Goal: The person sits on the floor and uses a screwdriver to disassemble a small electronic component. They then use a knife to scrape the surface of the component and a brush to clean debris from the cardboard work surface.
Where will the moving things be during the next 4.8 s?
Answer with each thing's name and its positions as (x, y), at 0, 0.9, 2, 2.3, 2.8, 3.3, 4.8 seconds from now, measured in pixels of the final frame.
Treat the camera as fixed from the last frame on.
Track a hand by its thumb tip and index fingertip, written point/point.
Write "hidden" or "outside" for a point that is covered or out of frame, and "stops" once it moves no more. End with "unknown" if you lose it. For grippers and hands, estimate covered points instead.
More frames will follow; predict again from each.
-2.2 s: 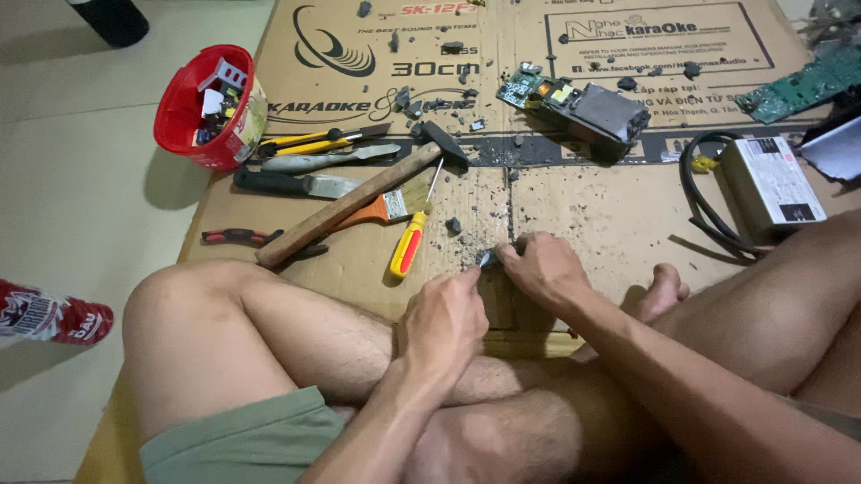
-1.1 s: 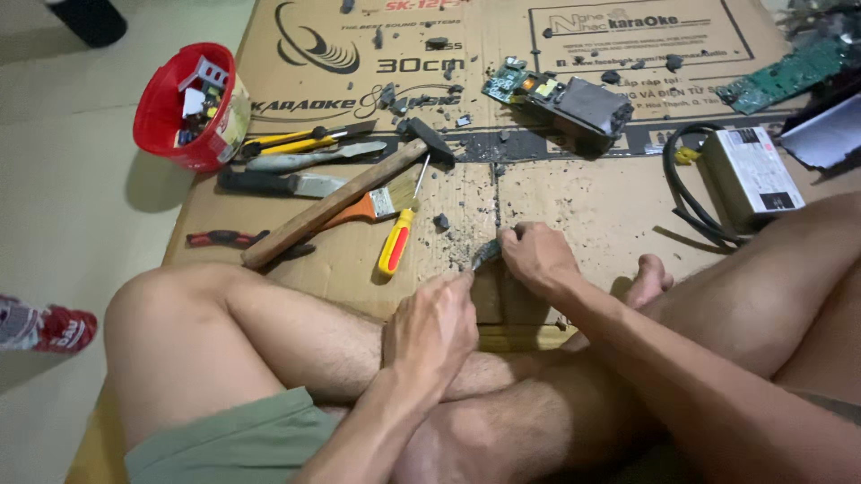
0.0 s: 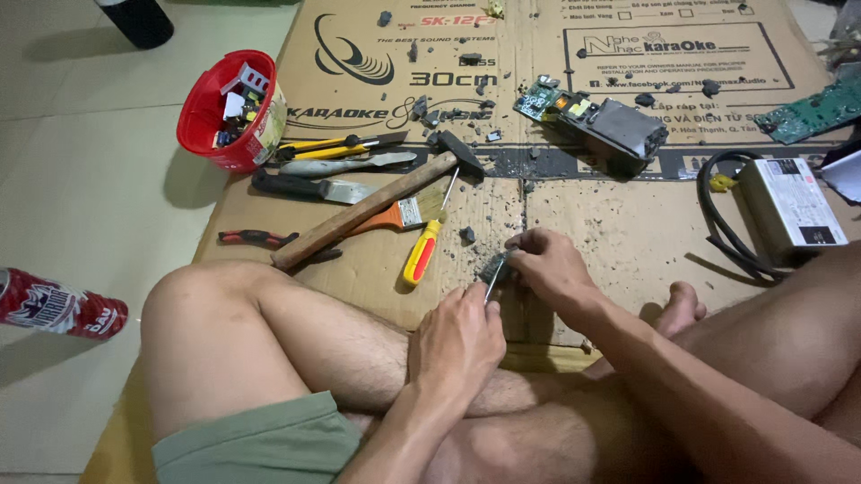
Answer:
amber-handled screwdriver: (487, 294) (477, 293) hidden hidden hidden (481, 272) hidden
left hand: (492, 306)/(488, 306) (480, 319)/(479, 299) (477, 317)/(483, 296) (474, 320)/(486, 295) (477, 324)/(483, 293) (479, 306)/(484, 287) (436, 284)/(447, 256)
right hand: (514, 255)/(505, 251) (493, 288)/(502, 271) (494, 288)/(499, 279) (492, 285)/(502, 277) (494, 284)/(502, 277) stops

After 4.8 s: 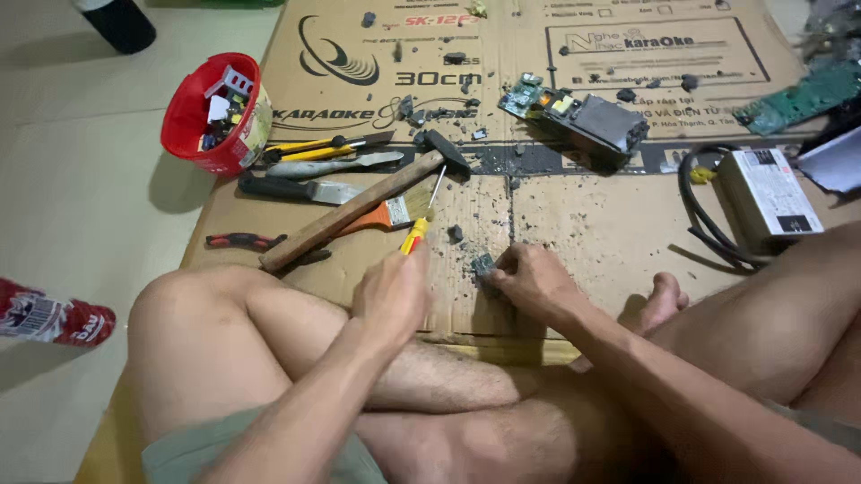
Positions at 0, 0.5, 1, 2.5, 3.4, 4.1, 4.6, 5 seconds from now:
amber-handled screwdriver: hidden (435, 268) (468, 272) hidden hidden hidden hidden hidden
yellow and red screwdriver: (418, 230) (379, 230) stops
left hand: (425, 281)/(435, 253) (441, 280)/(442, 268) (457, 300)/(475, 280) (474, 286)/(480, 298) (479, 294)/(461, 286) (455, 308)/(458, 279) (471, 276)/(478, 271) (466, 294)/(464, 273)

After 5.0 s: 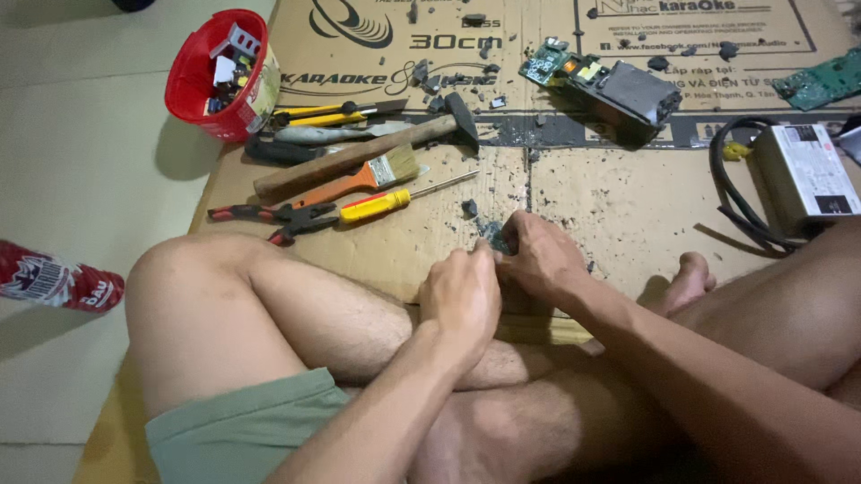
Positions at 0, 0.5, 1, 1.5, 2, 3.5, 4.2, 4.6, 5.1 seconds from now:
small green circuit board piece: (496, 237) (493, 240) (492, 235) (499, 228) (499, 225) (498, 226) (498, 228) (511, 210) (524, 219)
amber-handled screwdriver: hidden hidden hidden (455, 249) (454, 270) stops
yellow and red screwdriver: (390, 202) (390, 202) (390, 202) (390, 202) (371, 172) (390, 240) stops
black-handled knife: (295, 153) (295, 153) (295, 153) (295, 153) (295, 153) (326, 173) (297, 171) (411, 97) (500, 211)
left hand: (480, 269)/(478, 247) (472, 277)/(484, 258) (485, 269)/(478, 252) (440, 225)/(439, 223) (362, 184)/(353, 181) (332, 186)/(318, 175) (305, 190)/(290, 181) (448, 134)/(413, 110) (498, 230)/(484, 251)
right hand: (489, 260)/(510, 247) (496, 260)/(509, 245) (493, 260)/(508, 244) (499, 245)/(511, 235) (496, 238)/(512, 228) (495, 241)/(512, 229) (494, 246)/(511, 233) (516, 226)/(519, 219) (522, 217)/(511, 211)

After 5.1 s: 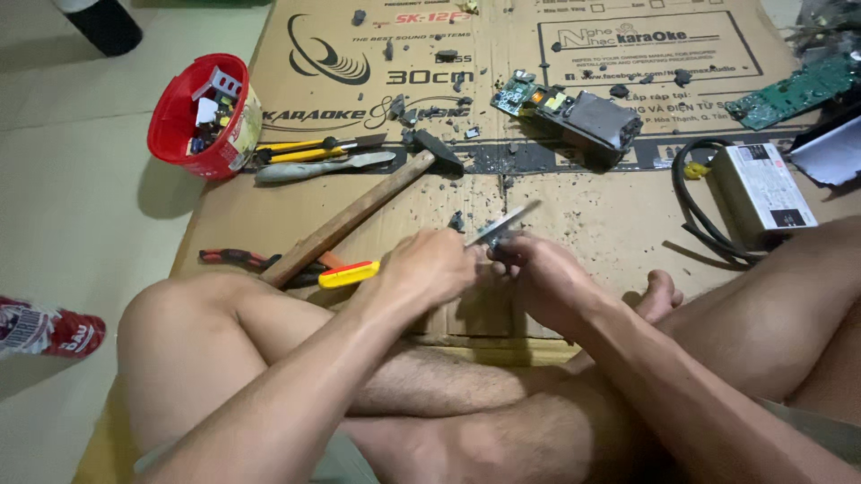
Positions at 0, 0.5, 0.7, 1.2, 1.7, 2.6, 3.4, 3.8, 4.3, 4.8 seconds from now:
small green circuit board piece: (498, 245) (521, 240) (524, 224) (530, 222) (513, 231) hidden (528, 236) stops
tiny silver and black component: (472, 133) (472, 133) (462, 104) (476, 135) (493, 173) (489, 248) (471, 253) (467, 257) (462, 261) hidden
left hand: (472, 258)/(462, 278) (461, 175)/(452, 187) (462, 144)/(460, 147) (481, 172)/(474, 167) (491, 178)/(492, 171) (487, 241)/(477, 248) (463, 233)/(474, 248) (462, 240)/(454, 250) (459, 260)/(462, 264) (271, 171)/(284, 174)
right hand: (496, 242)/(485, 237) (508, 245)/(515, 235) (509, 233)/(509, 227) (516, 224)/(516, 217) (513, 225)/(511, 219) (489, 237)/(483, 251) (483, 242)/(470, 258) (467, 246)/(467, 243) (457, 263)/(466, 287) (461, 251)/(469, 265)

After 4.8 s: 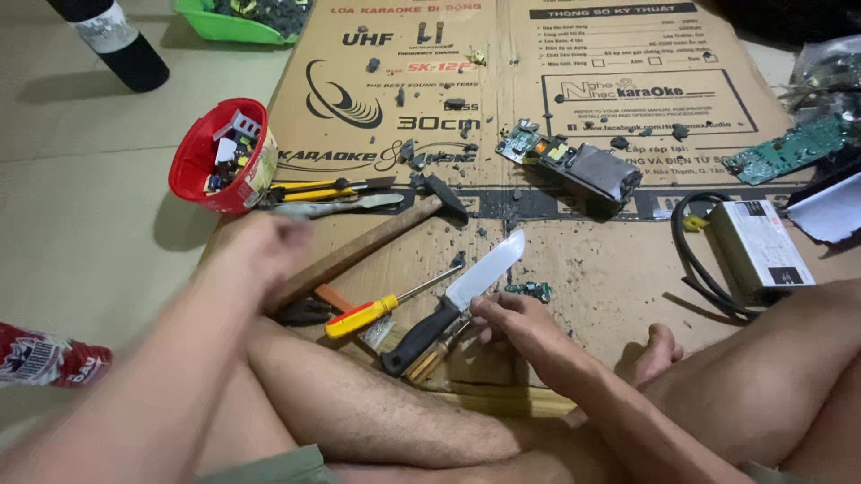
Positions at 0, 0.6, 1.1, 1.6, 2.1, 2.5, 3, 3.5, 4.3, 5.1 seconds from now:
small green circuit board piece: (529, 290) (523, 295) (530, 297) (505, 310) (480, 323) (469, 319) (478, 324) (452, 311) (408, 308) (422, 266)
amber-handled screwdriver: (437, 351) (437, 351) (437, 351) (445, 331) (430, 331) (436, 349) hidden hidden (378, 368) (352, 400)
black-handled knife: (453, 301) (453, 301) (455, 305) (435, 289) (456, 232) stops
printed cardboard sheet: (498, 219) (498, 219) (498, 219) (498, 219) (498, 219) (498, 219) (498, 219) (498, 219) (493, 221) (479, 200)
left hand: (289, 211)/(301, 212) (435, 308)/(417, 279) (457, 342)/(442, 309) (437, 322)/(424, 301) (439, 326)/(429, 321) (440, 344)/(444, 328) (448, 365)/(451, 344) (449, 375)/(441, 368) (375, 369)/(379, 372) (374, 391)/(377, 384)
right hand: (469, 298)/(476, 309) (516, 307)/(528, 289) (528, 309)/(532, 291) (502, 322)/(509, 297) (488, 328)/(504, 300) (471, 321)/(478, 316) (472, 334)/(487, 315) (446, 309)/(464, 309) (428, 386)/(425, 311) (418, 303)/(441, 238)

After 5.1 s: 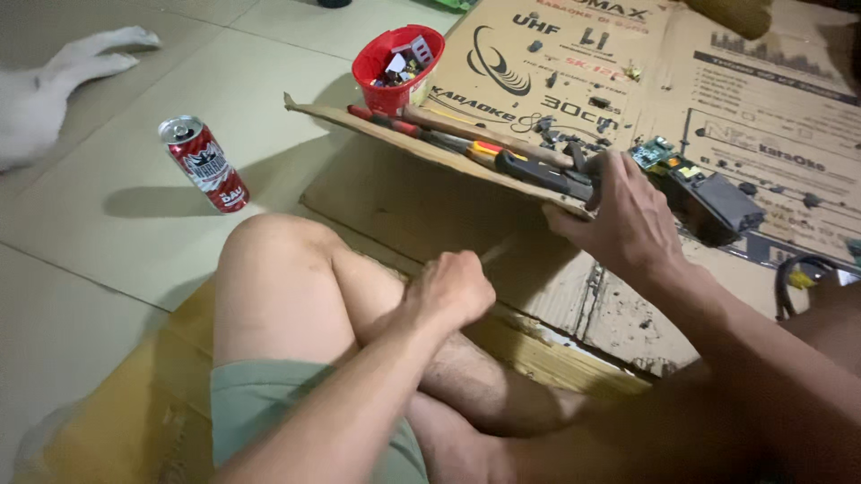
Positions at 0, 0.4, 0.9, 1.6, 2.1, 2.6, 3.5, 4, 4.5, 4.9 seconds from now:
small green circuit board piece: (593, 172) (568, 214) (565, 213) (607, 148) (585, 284) (603, 274) (617, 275) (605, 289) (605, 275) (590, 268)
amber-handled screwdriver: (482, 262) (465, 287) (474, 249) (463, 271) (506, 302) (483, 307) (469, 287) (561, 207) hidden hidden
black-handled knife: (565, 180) (565, 180) (565, 180) (565, 180) (565, 180) (565, 180) (565, 180) (565, 180) (586, 217) (454, 186)
printed cardboard sheet: (612, 175) (616, 176) (618, 183) (628, 174) (617, 210) (611, 214) (611, 220) (610, 210) stops
left hand: (470, 286)/(467, 288) (459, 261)/(458, 264) (492, 235)/(488, 234) (479, 271)/(492, 263) (528, 306)/(532, 320) (497, 296)/(497, 302) (491, 290)/(491, 302) (540, 216)/(549, 222) (547, 225)/(538, 215) (451, 215)/(433, 198)
right hand: (549, 221)/(591, 176) (537, 260)/(568, 216) (552, 262)/(570, 216) (560, 189)/(608, 165) (567, 312)/(584, 297) (569, 284)/(595, 294) (579, 285)/(603, 298) (579, 287)/(603, 298) (594, 275)/(606, 281) (580, 268)/(595, 279)

